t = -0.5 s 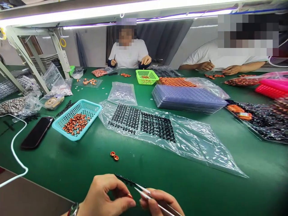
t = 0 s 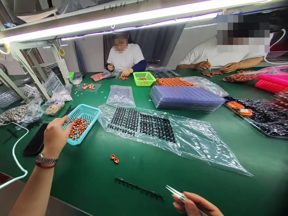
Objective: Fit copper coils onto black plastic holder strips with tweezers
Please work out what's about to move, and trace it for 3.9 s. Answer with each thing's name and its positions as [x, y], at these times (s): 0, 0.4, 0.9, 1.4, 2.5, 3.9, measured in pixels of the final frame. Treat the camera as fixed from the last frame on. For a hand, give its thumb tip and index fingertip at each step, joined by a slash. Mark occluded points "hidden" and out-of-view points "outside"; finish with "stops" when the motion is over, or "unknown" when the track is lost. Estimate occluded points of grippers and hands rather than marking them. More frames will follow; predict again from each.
metal tweezers with white tips: hidden hidden [158, 196] [161, 199] outside outside
black plastic holder strip: [138, 188] [138, 180] [138, 174] [146, 175] [148, 191] [155, 189]
left hand: [72, 123]/[71, 118] [116, 159]/[118, 161] [116, 159]/[116, 159] [117, 160]/[117, 162] [140, 200]/[140, 207] [146, 209]/[146, 214]

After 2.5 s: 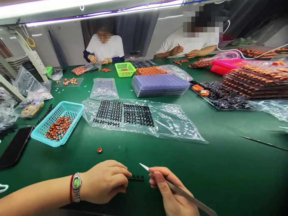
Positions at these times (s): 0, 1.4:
black plastic holder strip: [133, 178] [139, 174]
left hand: [126, 188]/[126, 194] [132, 194]/[132, 198]
right hand: [154, 172]/[149, 174] [145, 174]/[146, 180]

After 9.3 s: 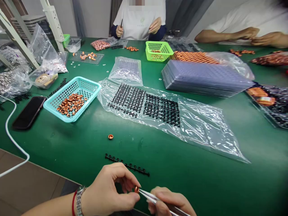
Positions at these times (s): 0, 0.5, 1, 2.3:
left hand: [138, 201]/[140, 192] [106, 142]/[108, 139] [111, 136]/[113, 138] [135, 177]/[138, 181]

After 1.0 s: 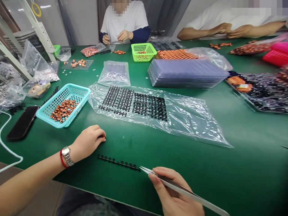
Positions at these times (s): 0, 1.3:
left hand: [104, 138]/[105, 140] [123, 175]/[127, 178]
right hand: [149, 172]/[150, 174] [158, 173]/[155, 178]

